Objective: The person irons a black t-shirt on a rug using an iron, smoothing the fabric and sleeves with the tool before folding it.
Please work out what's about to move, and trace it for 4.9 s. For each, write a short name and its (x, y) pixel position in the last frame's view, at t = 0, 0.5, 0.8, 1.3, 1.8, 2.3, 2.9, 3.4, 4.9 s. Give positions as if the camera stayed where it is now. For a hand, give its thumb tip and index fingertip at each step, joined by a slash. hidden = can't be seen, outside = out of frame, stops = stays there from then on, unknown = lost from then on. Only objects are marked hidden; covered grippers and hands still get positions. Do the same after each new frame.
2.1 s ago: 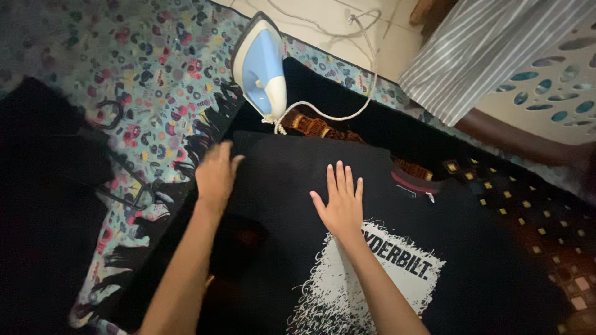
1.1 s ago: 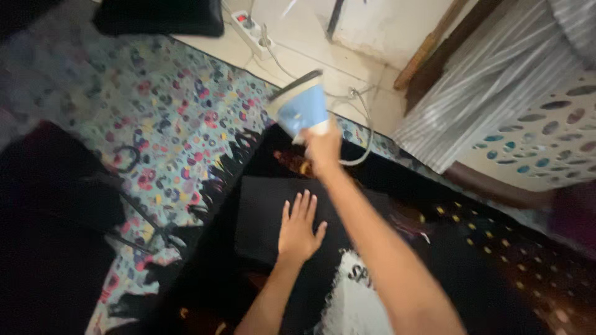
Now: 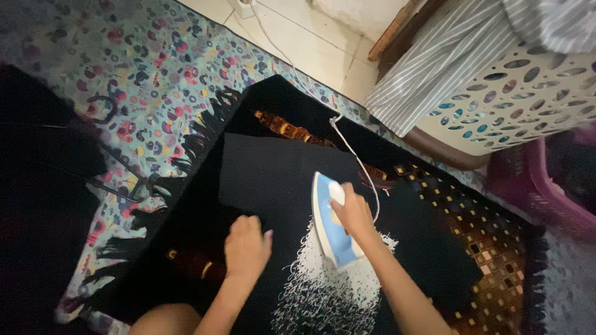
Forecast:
blue and white iron: (337, 221) (334, 216) (329, 182) (346, 198) (362, 206) (360, 201) (355, 193) (359, 205) (313, 259)
left hand: (263, 235)/(249, 227) (293, 239)/(284, 209) (292, 237)/(282, 207) (307, 201)/(301, 179) (309, 185)/(303, 171) (307, 166)/(303, 145) (304, 162)/(303, 142) (302, 251)/(300, 219) (253, 196)/(233, 192)
right hand: (330, 202)/(342, 188) (325, 193)/(338, 173) (323, 159)/(337, 148) (343, 175)/(354, 155) (360, 182)/(373, 164) (354, 183)/(362, 160) (347, 173)/(353, 152) (348, 184)/(355, 171) (302, 263)/(304, 238)

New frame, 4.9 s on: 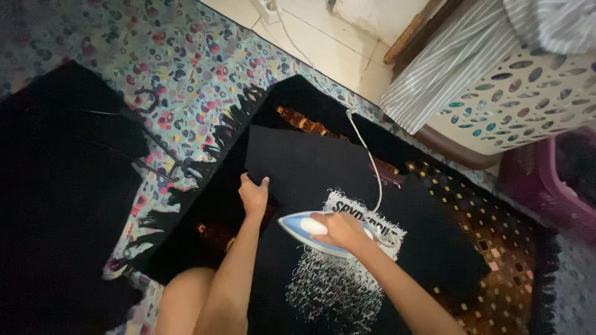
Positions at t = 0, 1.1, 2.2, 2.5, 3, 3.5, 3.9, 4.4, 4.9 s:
blue and white iron: (322, 233) (292, 260) (350, 275) (364, 249) (369, 210) (369, 185) (371, 201) (376, 226) (419, 224)
left hand: (268, 176)/(248, 172) (261, 168)/(251, 159) (266, 271)/(259, 260) (261, 263)/(257, 260) (323, 205)/(322, 185) (322, 204)/(313, 177) (322, 204)/(313, 176) (335, 191)/(332, 168) (338, 188)/(333, 165)
right hand: (313, 236)/(315, 215) (281, 273)/(278, 251) (341, 272)/(343, 251) (357, 243)/(362, 224) (362, 196)/(372, 184) (361, 165)/(374, 158) (364, 179)/(378, 175) (370, 213)/(379, 200) (412, 224)/(414, 210)

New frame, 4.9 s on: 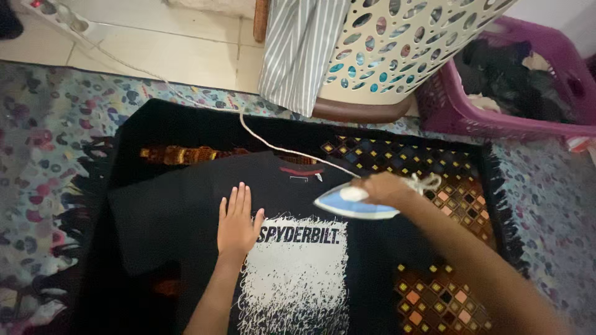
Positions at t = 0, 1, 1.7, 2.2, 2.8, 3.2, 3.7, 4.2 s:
blue and white iron: (363, 200) (354, 176) (361, 197) (360, 221) (365, 262) stops
left hand: (260, 209)/(245, 187) (269, 218)/(248, 191) (269, 218)/(248, 192) (331, 294)/(320, 258) (331, 299)/(323, 264) (332, 302)/(330, 267) (328, 299)/(324, 265) (326, 302)/(319, 267)
right hand: (353, 209)/(351, 190) (361, 185)/(350, 183) (377, 210)/(371, 211) (377, 236)/(375, 238) (421, 266)/(418, 271) (404, 244)/(403, 247) (405, 288)/(403, 291) (396, 330)/(401, 327)

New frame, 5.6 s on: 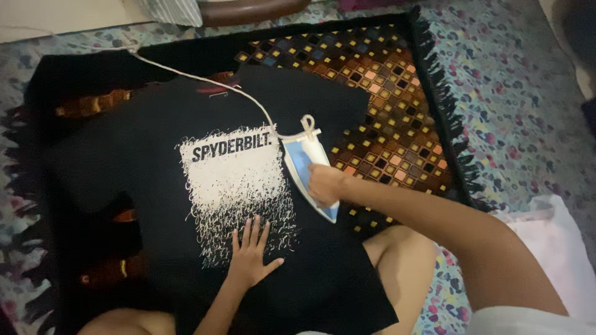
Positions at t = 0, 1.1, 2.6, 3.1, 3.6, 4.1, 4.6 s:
blue and white iron: (311, 174) (316, 170) (288, 203) (274, 144) (271, 193) (255, 174) (249, 130)
left hand: (284, 261)/(266, 224) (285, 269)/(268, 228) (147, 281)/(130, 282) (139, 281)/(128, 279) (298, 319)/(299, 280) (300, 297)/(307, 275) (295, 301)/(299, 276)
right hand: (318, 204)/(331, 190) (335, 180)/(333, 185) (276, 222)/(279, 202) (251, 154)/(262, 134) (252, 210)/(256, 189) (228, 191)/(236, 166) (213, 129)/(230, 109)

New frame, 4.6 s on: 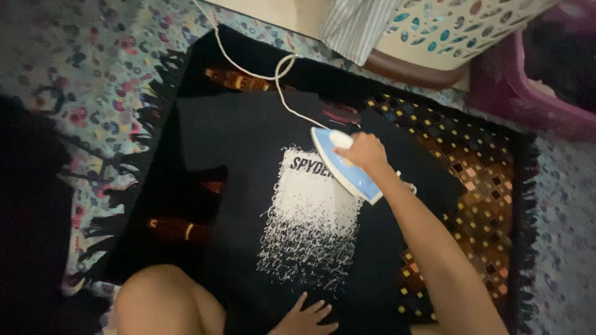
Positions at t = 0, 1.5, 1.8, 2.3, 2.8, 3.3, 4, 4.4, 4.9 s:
blue and white iron: (348, 165) (282, 211) (281, 205) (340, 207) (386, 140) (372, 118) (189, 18) (204, 27) (204, 27)
left hand: outside/(337, 321) (219, 260)/(204, 259) (216, 259)/(201, 259) (249, 194)/(232, 171) (292, 180)/(278, 154) (301, 203)/(295, 174) (304, 207)/(307, 191) (293, 213)/(295, 193) (218, 186)/(204, 181)
right hand: (334, 151)/(352, 142) (275, 216)/(286, 199) (268, 203)/(283, 185) (327, 213)/(339, 197) (374, 151)/(382, 133) (378, 120)/(377, 108) (208, 41)/(215, 27) (289, 124)/(303, 105) (374, 209)/(386, 211)

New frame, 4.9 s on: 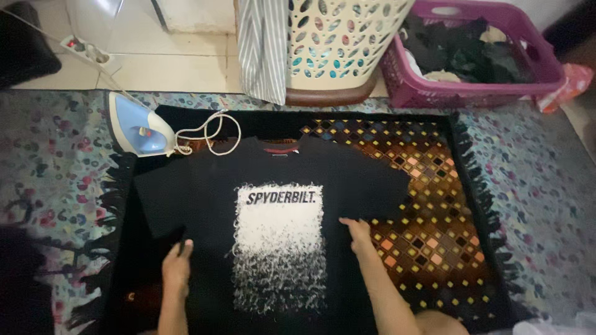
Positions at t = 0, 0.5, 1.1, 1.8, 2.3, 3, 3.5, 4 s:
black t-shirt with white print: (280, 233) (239, 263) stops
left hand: (189, 244)/(179, 244) (187, 233)/(164, 217) (299, 167)/(295, 162) (312, 185)/(310, 166) (319, 194)/(300, 156) (315, 170)/(294, 148) (321, 169)/(305, 145) (319, 161)/(305, 144)
right hand: (341, 219)/(357, 217) (313, 242)/(335, 224) (347, 218)/(354, 213) (339, 194)/(347, 194) (332, 161)/(344, 149) (329, 206)/(346, 204) (336, 178)/(349, 178) (322, 171)/(334, 158)

